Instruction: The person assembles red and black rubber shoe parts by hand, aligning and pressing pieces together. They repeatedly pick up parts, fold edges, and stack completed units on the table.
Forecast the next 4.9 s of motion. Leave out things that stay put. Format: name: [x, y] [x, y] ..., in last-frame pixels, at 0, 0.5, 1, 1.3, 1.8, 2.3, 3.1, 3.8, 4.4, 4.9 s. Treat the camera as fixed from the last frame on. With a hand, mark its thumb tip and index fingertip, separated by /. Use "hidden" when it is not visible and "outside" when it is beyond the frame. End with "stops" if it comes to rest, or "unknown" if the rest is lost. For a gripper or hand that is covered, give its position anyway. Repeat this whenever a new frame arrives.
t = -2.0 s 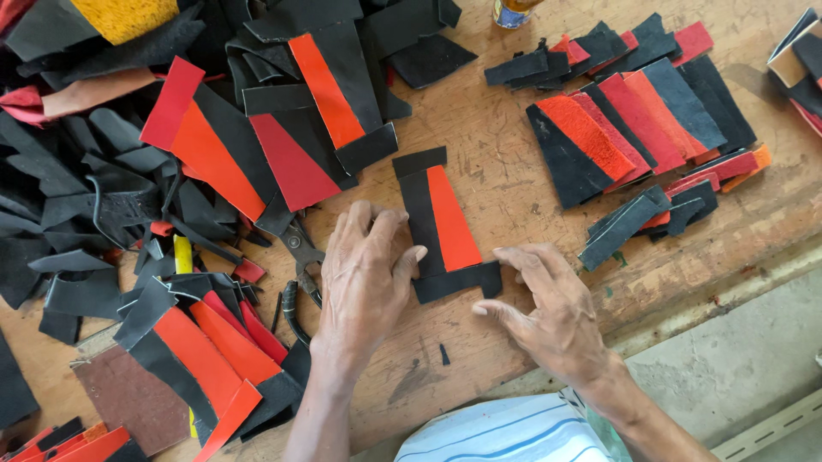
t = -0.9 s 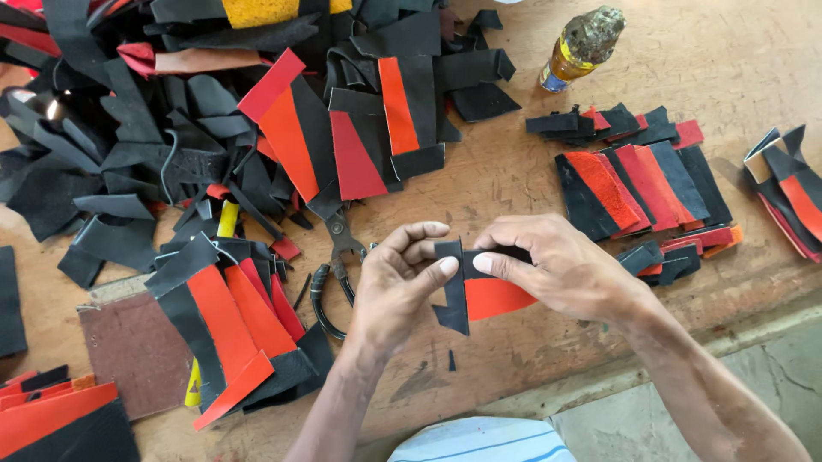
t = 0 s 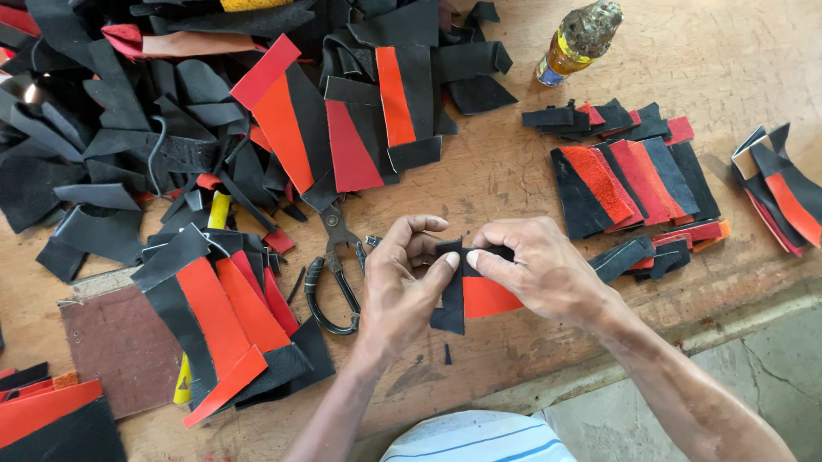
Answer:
orange and black shoe panel with end strips: [485, 285] [490, 284] [500, 302] [504, 295] [503, 295] [504, 291] [504, 282] [502, 283] [506, 293] [500, 286]
left hand: [451, 258]/[443, 226] [454, 261]/[452, 230] [460, 279]/[464, 252] [465, 278]/[464, 249] [468, 280]/[473, 249] [465, 275]/[453, 249] [462, 273]/[452, 239] [463, 272]/[456, 235] [467, 288]/[462, 255] [460, 278]/[451, 252]
right hand: [473, 259]/[477, 257] [475, 272]/[474, 265] [480, 286]/[481, 293] [481, 282]/[489, 291] [488, 288]/[494, 284] [484, 292]/[488, 288] [483, 276]/[493, 271] [484, 290]/[495, 280] [485, 295]/[493, 296] [477, 289]/[488, 291]

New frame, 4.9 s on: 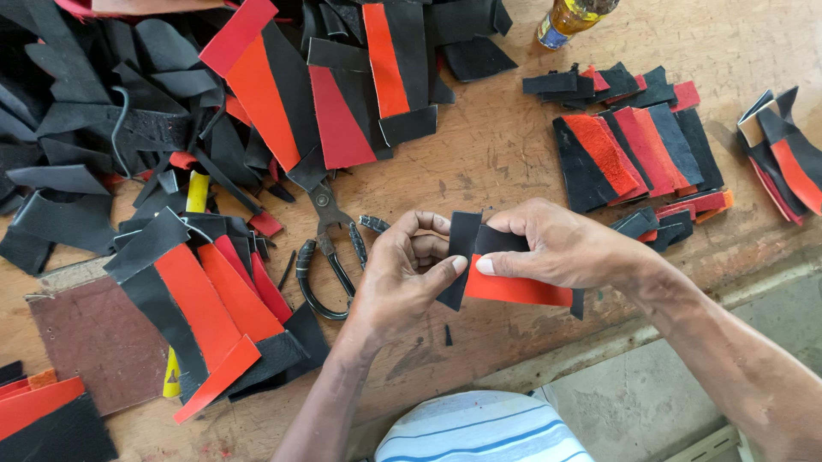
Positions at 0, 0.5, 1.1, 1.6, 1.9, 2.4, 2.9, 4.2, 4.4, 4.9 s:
orange and black shoe panel with end strips: [506, 267] [475, 264] [468, 289] [468, 286] [469, 288] [463, 284] [463, 278] [459, 271] [459, 272] [456, 280]
left hand: [463, 259]/[453, 231] [460, 248]/[462, 228] [472, 266]/[467, 236] [476, 269]/[464, 234] [478, 275]/[468, 242] [473, 255]/[456, 226] [474, 256]/[450, 226] [470, 254]/[442, 214] [474, 255]/[448, 216] [475, 240]/[456, 197]
right hand: [482, 271]/[493, 272] [489, 248]/[479, 223] [491, 270]/[483, 250] [502, 269]/[489, 248] [505, 268]/[491, 253] [498, 256]/[485, 242] [499, 253]/[489, 236] [500, 252]/[490, 243] [495, 251]/[485, 244] [498, 287]/[496, 272]

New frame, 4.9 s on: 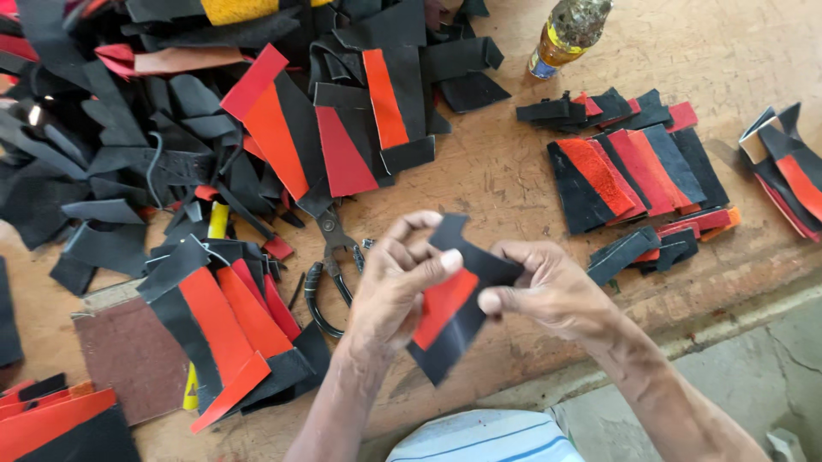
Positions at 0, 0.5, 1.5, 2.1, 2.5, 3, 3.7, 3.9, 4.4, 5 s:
orange and black shoe panel with end strips: [452, 299] [479, 316] [240, 318] [243, 307] stops
orange and black tapered shoe panel: [588, 184] [588, 184] [588, 184] [588, 184] [584, 183] [529, 217] [547, 232] [547, 232] [547, 232] [547, 246]
short black rubber strip: [542, 110] [542, 110] [542, 110] [542, 110] [542, 110] [542, 110] [567, 111] [563, 113] [489, 171] [487, 171]
left hand: [458, 261]/[444, 221] [450, 297]/[438, 261] [210, 350]/[136, 313] [471, 322]/[472, 265] [536, 288]/[552, 244] [520, 242]/[509, 210] [578, 103]/[594, 68] [579, 108]/[601, 61] [490, 174]/[510, 157] [511, 257]/[553, 222]
right hand: [483, 304]/[484, 291] [493, 287]/[480, 263] [235, 385]/[222, 319] [508, 286]/[512, 251] [596, 205]/[628, 177] [546, 243]/[552, 222] [603, 117]/[609, 93] [601, 122]/[603, 102] [612, 115]/[606, 99] [693, 216]/[708, 195]

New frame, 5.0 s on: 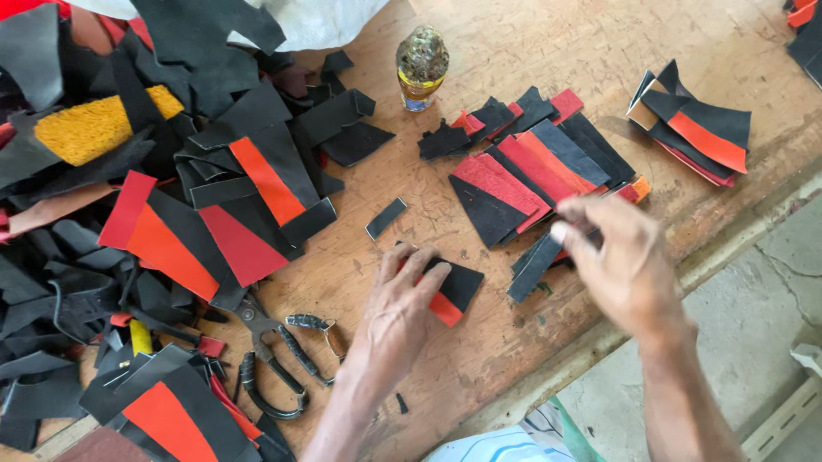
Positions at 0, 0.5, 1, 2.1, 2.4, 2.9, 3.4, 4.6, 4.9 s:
orange and black tapered shoe panel: [444, 286] [433, 274] [429, 265] [396, 293] [396, 293] [396, 293] [387, 291] [380, 286] [381, 286]
short black rubber strip: [385, 217] [385, 217] [385, 217] [385, 217] [385, 217] [385, 217] [387, 218] [385, 237] [384, 238]
long black rubber strip: [536, 266] [537, 262] [533, 266] [478, 352] [442, 354] stops
left hand: [411, 307]/[440, 263] [429, 309]/[442, 280] [443, 325]/[460, 282] [366, 351]/[352, 302] [336, 354]/[336, 326] [362, 306]/[343, 286] [355, 272]/[349, 270] [393, 317]/[381, 259] [392, 317]/[382, 259]
right hand: [557, 229]/[565, 205] [539, 259]/[561, 228] [540, 271]/[546, 261] [481, 372]/[478, 343] [448, 353]/[448, 317] [440, 283]/[429, 269] [383, 217]/[383, 205] [369, 234]/[378, 223] [368, 235]/[375, 223]

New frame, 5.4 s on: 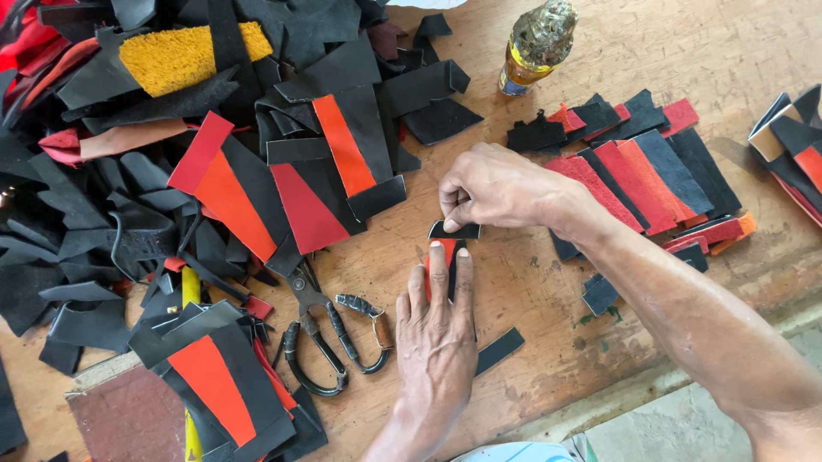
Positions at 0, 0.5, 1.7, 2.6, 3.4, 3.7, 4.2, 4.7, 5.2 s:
orange and black tapered shoe panel: [447, 282] [452, 287] [426, 320] [419, 326] [424, 322] [418, 329] [414, 326] [409, 336] [420, 346]
short black rubber strip: [455, 231] [453, 237] [468, 301] [458, 314] [457, 317] [448, 323] [449, 321] [443, 317] [415, 281]
left hand: [456, 318]/[460, 256] [443, 299]/[433, 246] [443, 321]/[455, 302] [438, 324]/[443, 310] [434, 326]/[439, 315] [432, 322]/[438, 309] [425, 317]/[436, 306] [413, 315]/[432, 305] [401, 304]/[399, 289]
right hand: [450, 227]/[458, 214] [451, 238]/[461, 224] [468, 292]/[458, 272] [458, 319]/[450, 289] [453, 313]/[457, 289] [444, 325]/[447, 306] [442, 306]/[438, 299] [438, 313]/[434, 303] [404, 329]/[401, 285]

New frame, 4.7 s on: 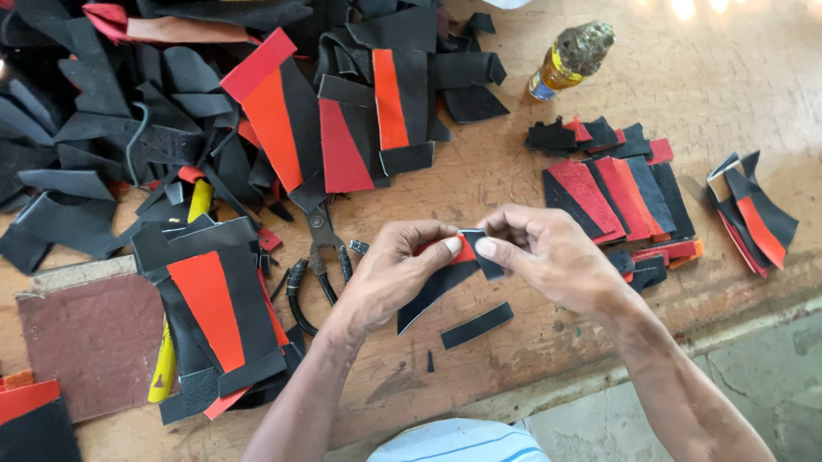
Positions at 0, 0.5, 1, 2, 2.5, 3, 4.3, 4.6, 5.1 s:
orange and black tapered shoe panel: [437, 275] [457, 278] [499, 270] [484, 267] [488, 296] [468, 256] [487, 255] [491, 254] [481, 257]
short black rubber strip: [483, 253] [475, 207] [455, 228] [468, 226] [483, 226] [476, 193] [495, 202] [497, 202] [485, 204]
long black rubber strip: [477, 326] [477, 326] [477, 326] [477, 326] [477, 326] [477, 326] [493, 299] stops
left hand: [461, 242]/[471, 242] [454, 229]/[452, 217] [457, 239]/[443, 198] [455, 233]/[444, 192] [457, 245]/[457, 230] [466, 244]/[444, 200] [470, 284]/[476, 228] [472, 285]/[479, 227] [439, 284]/[496, 287]
right hand: [480, 247]/[473, 242] [460, 246]/[460, 210] [476, 248]/[480, 239] [477, 258]/[479, 245] [483, 239]/[475, 239] [502, 226]/[516, 193] [502, 326]/[522, 288] stops

